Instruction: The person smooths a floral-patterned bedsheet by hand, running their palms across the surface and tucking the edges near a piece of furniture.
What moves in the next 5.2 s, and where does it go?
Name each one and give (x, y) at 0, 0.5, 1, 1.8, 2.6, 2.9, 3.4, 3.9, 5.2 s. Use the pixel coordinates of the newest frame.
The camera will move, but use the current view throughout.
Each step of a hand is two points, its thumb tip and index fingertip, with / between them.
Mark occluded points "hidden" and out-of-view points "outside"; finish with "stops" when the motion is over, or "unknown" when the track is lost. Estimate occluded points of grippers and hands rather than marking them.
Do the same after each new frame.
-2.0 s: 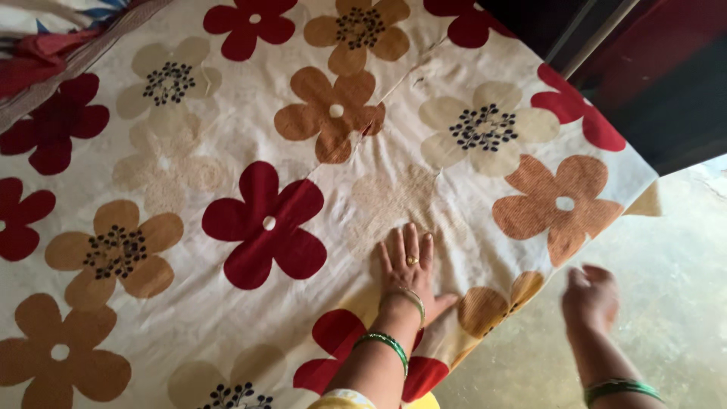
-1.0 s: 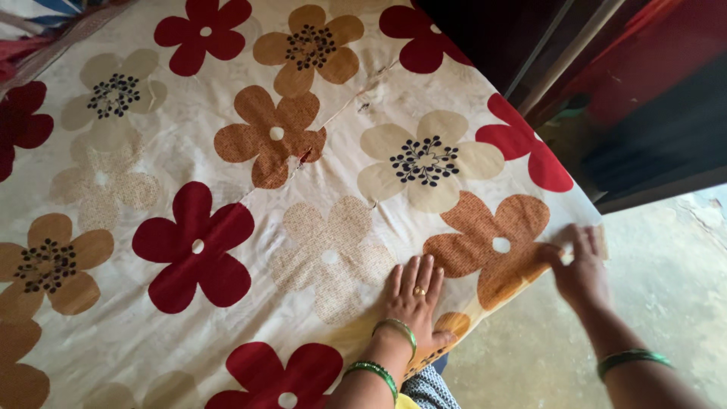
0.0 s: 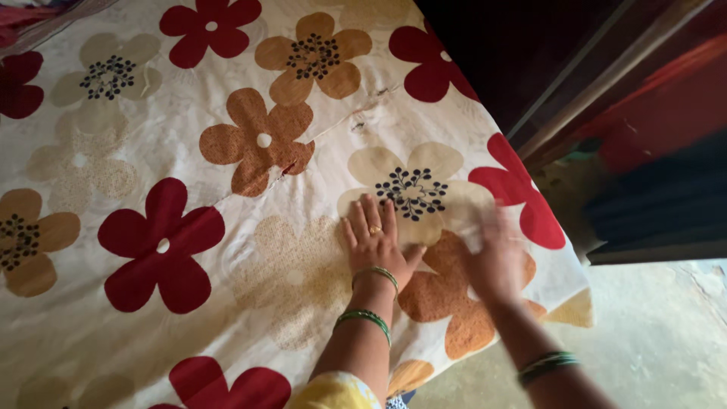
cream floral bedsheet: (244, 204) (243, 204) (244, 202) (239, 186) (212, 158) (222, 153) (222, 141) (217, 156) (214, 114)
left hand: (419, 245)/(384, 198) (426, 260)/(384, 194) (425, 261)/(383, 196) (425, 256)/(381, 195) (374, 160)/(343, 104) (373, 158)/(344, 105) (376, 154)/(344, 102) (379, 156)/(345, 104) (315, 72)/(288, 52)
right hand: (460, 236)/(481, 208) (459, 220)/(476, 178) (558, 219)/(557, 229) (386, 199)/(393, 162) (400, 178)/(423, 120) (421, 141)/(454, 109) (425, 143)/(479, 93) (426, 145)/(480, 95) (368, 22)/outside

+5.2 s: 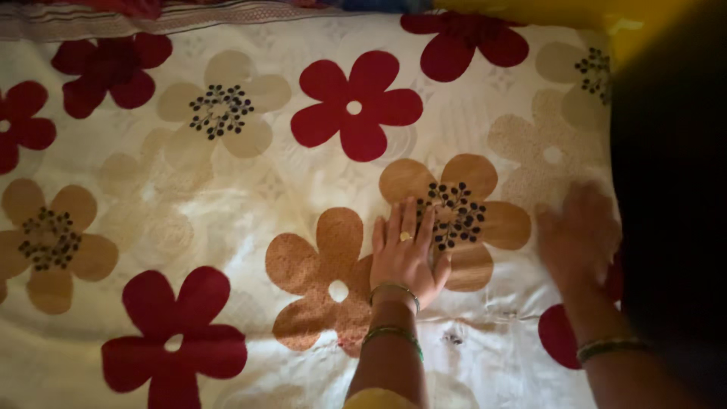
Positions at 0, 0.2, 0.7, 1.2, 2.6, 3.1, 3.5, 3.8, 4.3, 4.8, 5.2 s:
cream floral bedsheet: (307, 216) (311, 212) (326, 201) (326, 183) (325, 178) (330, 212) (339, 237) (333, 256) (346, 308) (402, 376) (408, 360)
left hand: (444, 251)/(428, 204) (445, 252)/(426, 203) (446, 246)/(426, 198) (444, 247)/(428, 197) (446, 250)/(429, 200) (448, 252)/(430, 200) (449, 249)/(431, 200) (447, 249)/(430, 200) (499, 380)/(473, 324) (507, 390)/(484, 339) (505, 386)/(485, 337)
right hand: (544, 203)/(582, 183) (597, 187)/(620, 191) (547, 153)/(574, 142) (474, 110)/(503, 67) (598, 218)/(610, 228) (553, 323)/(594, 300) (556, 330)/(596, 313) (553, 330)/(595, 314) (555, 332)/(599, 317) (520, 373)/(555, 340) outside

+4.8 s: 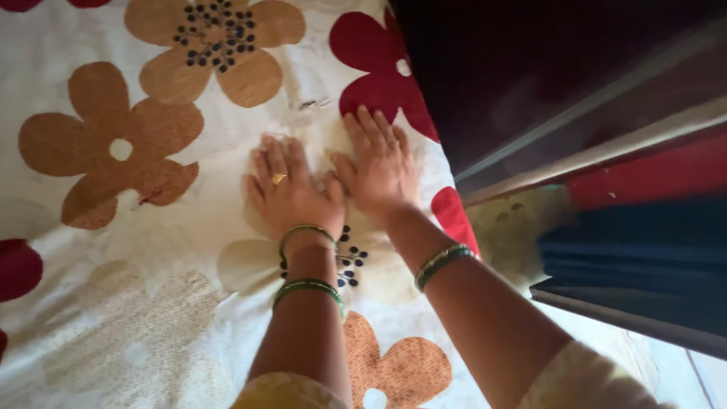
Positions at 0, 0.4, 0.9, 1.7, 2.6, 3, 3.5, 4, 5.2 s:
cream floral bedsheet: (216, 204) (216, 188) (216, 173) (289, 202) (285, 212) (267, 216) (195, 251) (128, 291) (59, 265)
left hand: (328, 177)/(290, 140) (327, 176)/(290, 139) (330, 178)/(292, 140) (456, 273)/(433, 213) (360, 282)/(315, 235) (301, 369)/(245, 332) (292, 370)/(235, 338) (288, 371)/(235, 335) (89, 366)/outside
right hand: (335, 157)/(352, 113) (445, 168)/(446, 169) (451, 168)/(453, 178) (472, 272)/(465, 282) (375, 276)/(400, 213) (372, 276)/(398, 213) (201, 313)/(203, 241) (194, 310)/(200, 244) (12, 344)/(19, 279)

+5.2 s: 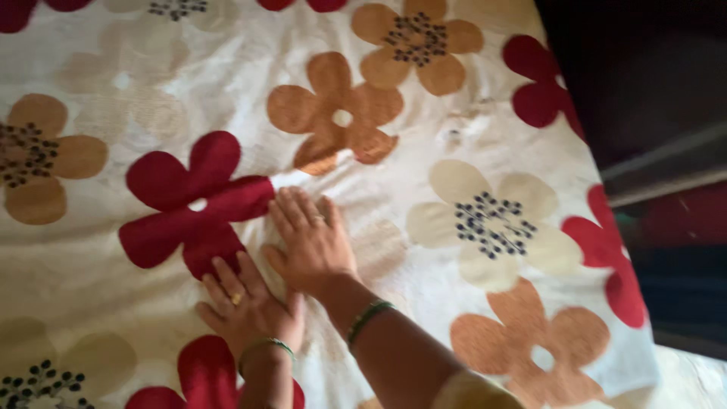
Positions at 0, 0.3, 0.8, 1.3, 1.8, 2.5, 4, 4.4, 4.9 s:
cream floral bedsheet: (295, 193) (263, 199) (250, 237) (322, 281) (310, 277) (244, 311) (62, 334) (64, 328) (58, 305)
left hand: (299, 281)/(238, 252) (294, 276)/(236, 252) (285, 277)/(232, 252) (278, 377)/(225, 385) outside outside outside/(22, 403) outside/(27, 404) outside
right hand: (264, 246)/(273, 198) (259, 245)/(271, 194) (256, 253)/(263, 198) (301, 377)/(264, 335) outside outside outside/(79, 408) outside/(72, 407) outside

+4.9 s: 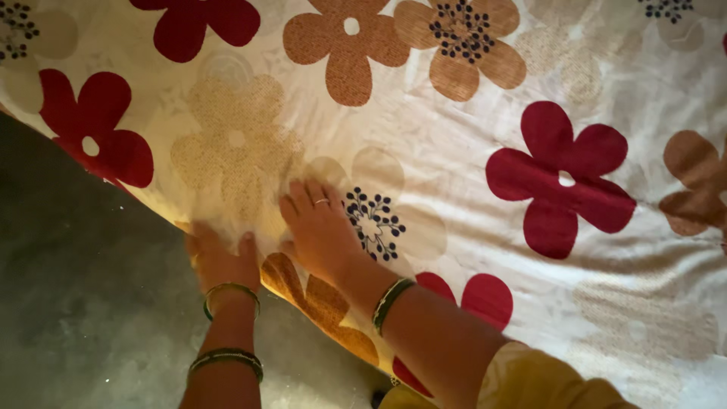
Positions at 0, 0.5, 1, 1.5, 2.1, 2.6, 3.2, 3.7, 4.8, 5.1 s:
cream floral bedsheet: (420, 170) (395, 145) (368, 118) (343, 98) (300, 82) (280, 69) (251, 35) (200, 10) (194, 2) outside
left hand: (250, 235)/(196, 222) (216, 242)/(208, 257) (259, 157)/(222, 125) (209, 129)/(194, 95) (79, 134)/(56, 144) (128, 70)/(96, 56) (140, 81)/(113, 48) (128, 71)/(108, 46) (17, 112)/(23, 122) (11, 37)/outside
right hand: (287, 246)/(284, 198) (274, 220)/(271, 213) (257, 158)/(254, 113) (201, 120)/(214, 73) (192, 110)/(203, 67) (189, 110)/(200, 66) (124, 54)/(127, 27) (112, 48)/(116, 20) (37, 74)/(45, 73) outside

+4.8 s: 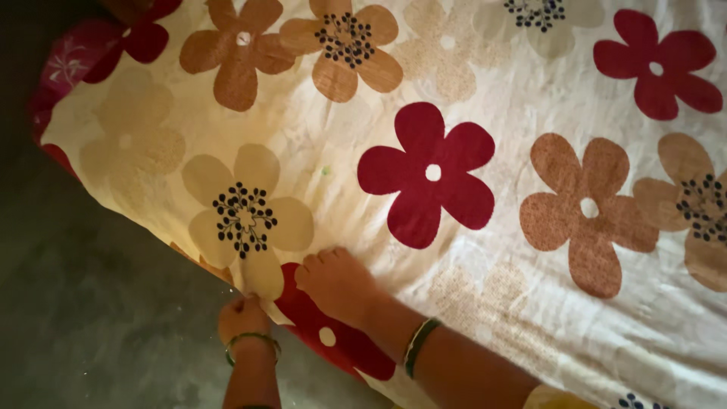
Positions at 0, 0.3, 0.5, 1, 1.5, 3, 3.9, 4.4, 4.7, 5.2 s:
cream floral bedsheet: (426, 182) (419, 173) (403, 164) (366, 138) (369, 143) (308, 82) (287, 93) (340, 137) (378, 150) (450, 195)
left hand: (249, 292)/(248, 296) (263, 233)/(233, 203) (257, 215)/(233, 187) (160, 167)/(124, 160) (92, 176)/(102, 209) (97, 160)/(110, 180) (209, 142)/(184, 115) (226, 154)/(191, 116) (234, 178)/(191, 138) (399, 308)/(390, 250)
right hand: (308, 284)/(311, 280) (279, 204)/(263, 176) (250, 193)/(244, 165) (237, 189)/(236, 153) (239, 189)/(239, 154) (195, 148)/(194, 114) (199, 138)/(196, 113) (223, 166)/(221, 126) (356, 222)/(373, 176) (444, 325)/(466, 279)

